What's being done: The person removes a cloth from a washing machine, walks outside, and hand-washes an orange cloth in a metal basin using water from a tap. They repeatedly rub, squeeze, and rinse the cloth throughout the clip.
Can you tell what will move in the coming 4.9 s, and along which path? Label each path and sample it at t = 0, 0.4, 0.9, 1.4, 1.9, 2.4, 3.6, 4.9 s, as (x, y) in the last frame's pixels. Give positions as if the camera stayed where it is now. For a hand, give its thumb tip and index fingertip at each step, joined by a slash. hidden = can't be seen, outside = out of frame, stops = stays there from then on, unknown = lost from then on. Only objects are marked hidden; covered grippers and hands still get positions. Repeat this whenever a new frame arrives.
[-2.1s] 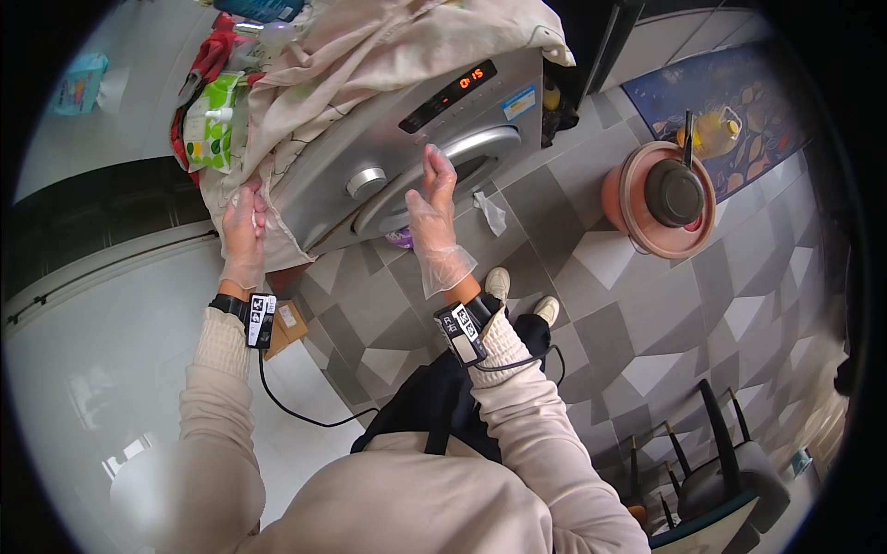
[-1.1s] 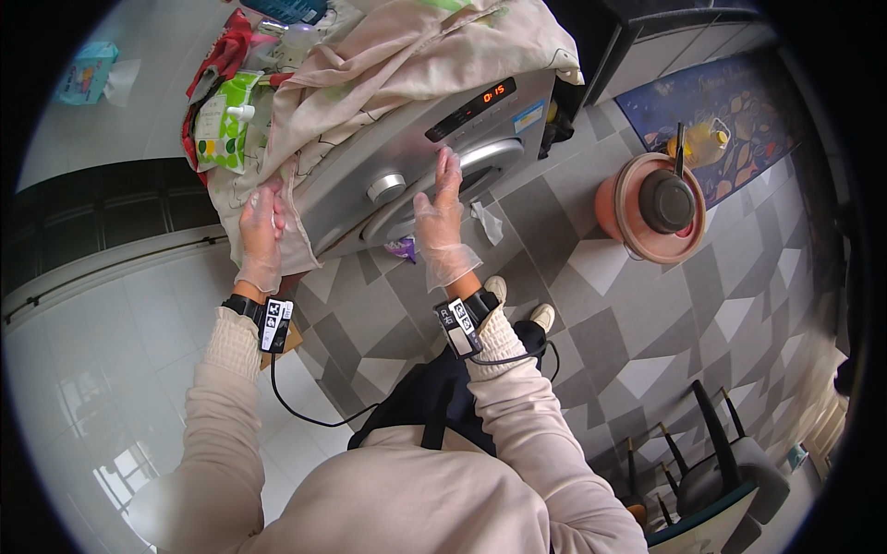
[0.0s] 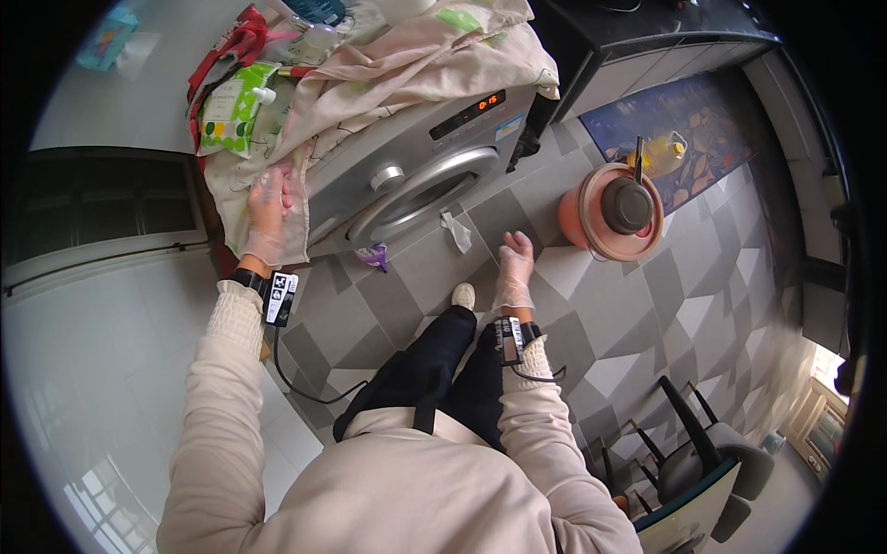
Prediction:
white paper tissue: (457, 231) (457, 231) (457, 231) (457, 231) (458, 233) (493, 242) (779, 396) (815, 448)
left hand: (277, 169)/(288, 170) (266, 173)/(279, 174) (410, 258)/(419, 265) (392, 275)/(399, 278) (375, 277)/(380, 279) (424, 272)/(429, 276) (799, 348)/(791, 372) (826, 418)/(819, 436)
right hand: (502, 247)/(514, 232) (529, 283)/(533, 271) (502, 276)/(501, 269) (479, 278)/(475, 271) (461, 254)/(458, 246) (489, 265)/(489, 253) (773, 419)/(778, 411) (815, 455)/(817, 457)

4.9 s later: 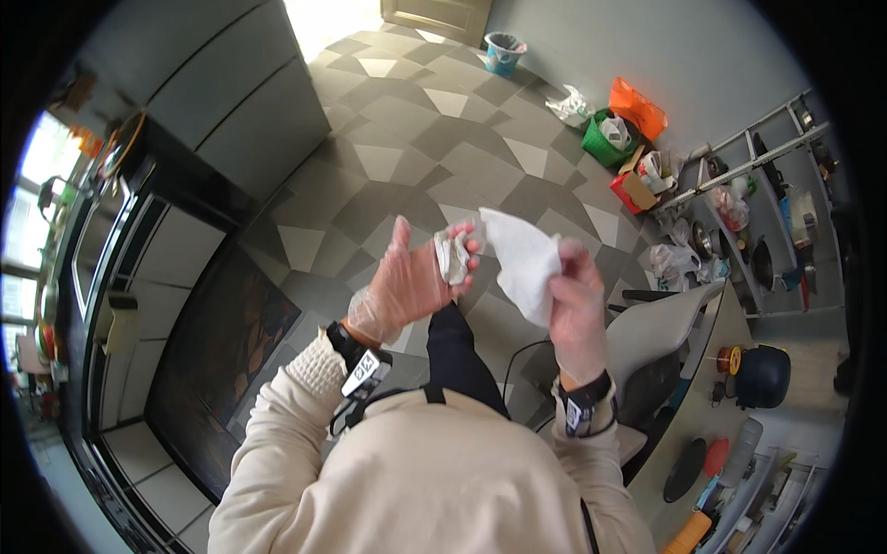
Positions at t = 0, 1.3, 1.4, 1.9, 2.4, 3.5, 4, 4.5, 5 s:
white paper tissue: (524, 263) (535, 28) (531, 32) (527, 41) (505, 37) hidden hidden hidden hidden
left hand: (400, 217)/(475, 226) outside outside/(410, 2) outside outside outside outside outside (204, 20)/(201, 21)
right hand: (551, 282)/(561, 245) (534, 23)/(539, 26) (532, 26)/(535, 30) (527, 40)/(527, 40) (530, 33)/(530, 37) outside outside outside (211, 9)/(209, 11)

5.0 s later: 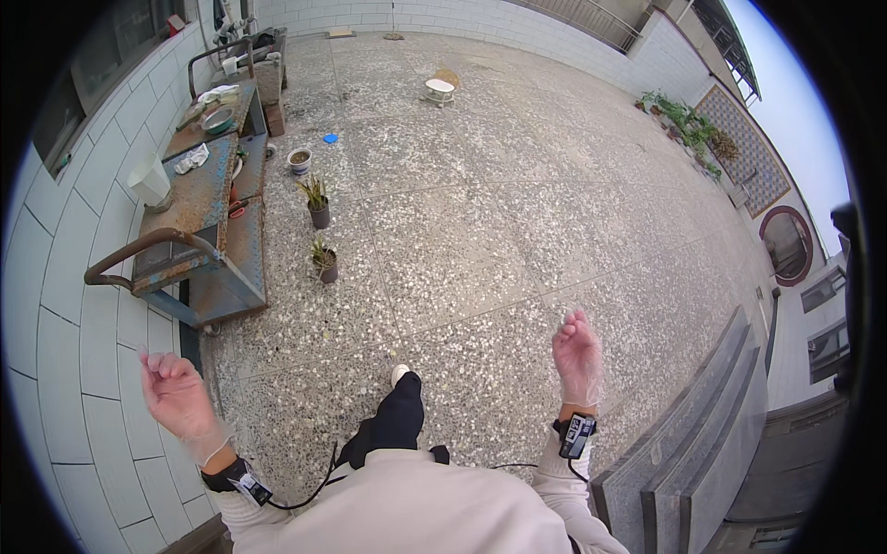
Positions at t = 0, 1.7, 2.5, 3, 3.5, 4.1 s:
left hand: (148, 362)/(146, 346) (315, 19)/(316, 17) (273, 23)/(273, 22) (258, 52)/(257, 54) stops
right hand: (582, 328)/(581, 316) (397, 20)/(397, 21) (305, 16)/(304, 17) (264, 56)/(259, 60) (263, 70)/(256, 76) (255, 59)/(251, 61)

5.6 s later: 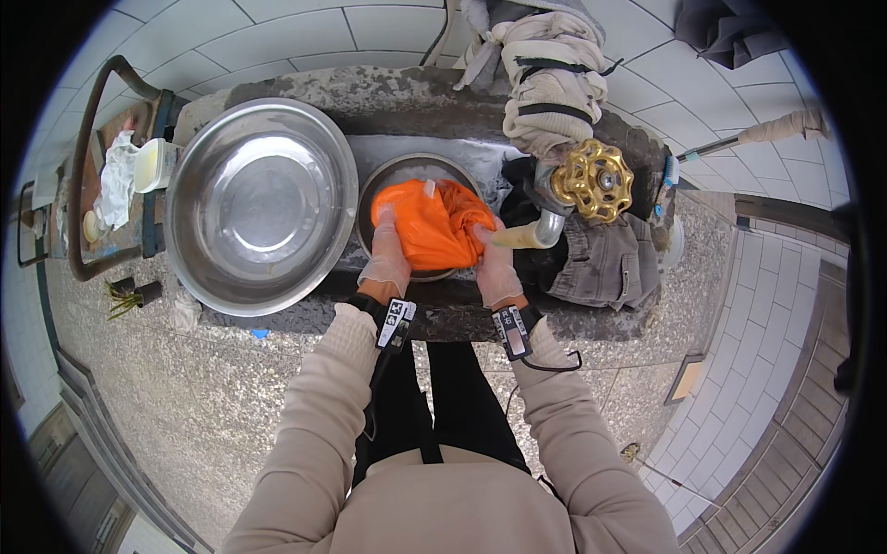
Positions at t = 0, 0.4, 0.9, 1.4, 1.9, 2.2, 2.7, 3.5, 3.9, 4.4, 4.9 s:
orange cloth: (432, 224) (427, 216) (426, 220) (432, 225) (437, 233) (416, 233) (412, 241) (425, 229) (444, 229) (423, 225) (446, 216)
left hand: (388, 205)/(411, 202) (412, 229)/(393, 211) (411, 226)/(408, 205) (413, 258)/(410, 243) (386, 241)/(384, 235) (357, 249)/(359, 223) (363, 244)/(388, 224) (342, 185)/(380, 201) (421, 235)/(416, 222) (376, 213)/(387, 206) (390, 197)/(393, 191)
right hand: (474, 225)/(481, 212) (458, 230)/(474, 206) (435, 246)/(436, 226) (430, 259)/(429, 248) (499, 255)/(490, 240) (480, 270)/(470, 261) (459, 270)/(449, 247) (468, 210)/(458, 194) (452, 229)/(445, 204) (438, 233)/(441, 208) (506, 197)/(482, 188)

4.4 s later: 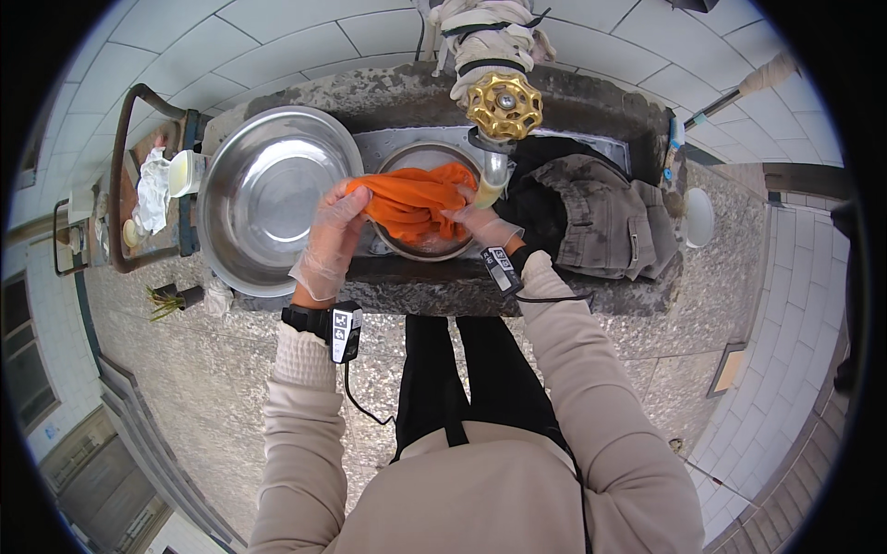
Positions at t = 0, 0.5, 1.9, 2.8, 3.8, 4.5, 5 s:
orange cloth: (417, 201) (441, 192) (442, 196) (444, 195) (450, 197) (444, 201) (454, 205)
left hand: (365, 188)/(377, 183) (390, 181)/(393, 176) (419, 222)/(412, 214) (413, 202)/(414, 199) (472, 230)/(460, 186) (400, 191)/(409, 189) (452, 190)/(458, 182)
right hand: (444, 213)/(448, 191) (502, 171)/(479, 166) (540, 174)/(524, 170) (476, 208)/(485, 190) (482, 187)/(473, 188) (490, 217)/(489, 198) (503, 195)/(488, 199)

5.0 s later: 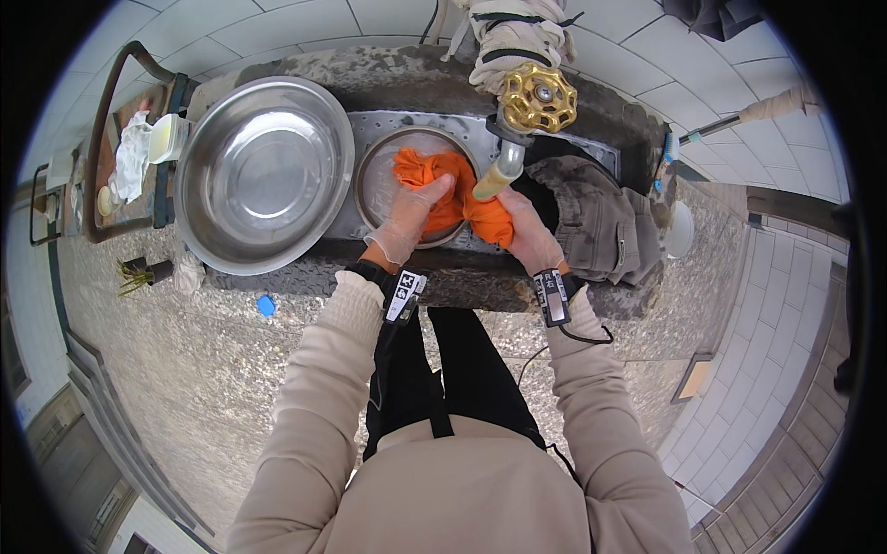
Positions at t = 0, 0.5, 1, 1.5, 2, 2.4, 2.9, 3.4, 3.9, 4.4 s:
orange cloth: (446, 193) (445, 188) (441, 189) (438, 187) (424, 191) (424, 185) (414, 180) (415, 186) (403, 191) (423, 218)
left hand: (447, 177)/(452, 170) (443, 206)/(446, 189) (421, 193)/(433, 185) (420, 196)/(431, 186) (400, 185)/(428, 175) (402, 183)/(428, 178) (372, 179)/(415, 157) (413, 186)/(428, 179) (408, 183)/(432, 178) (451, 194)/(473, 196)
right hand: (498, 187)/(481, 190) (479, 201)/(469, 175) (471, 159)/(461, 151) (461, 169)/(466, 153) (434, 213)/(440, 189) (431, 223)/(428, 207) (437, 193)/(438, 185) (422, 237)/(412, 223) (407, 198)/(411, 181) (179, 151)/(171, 148)

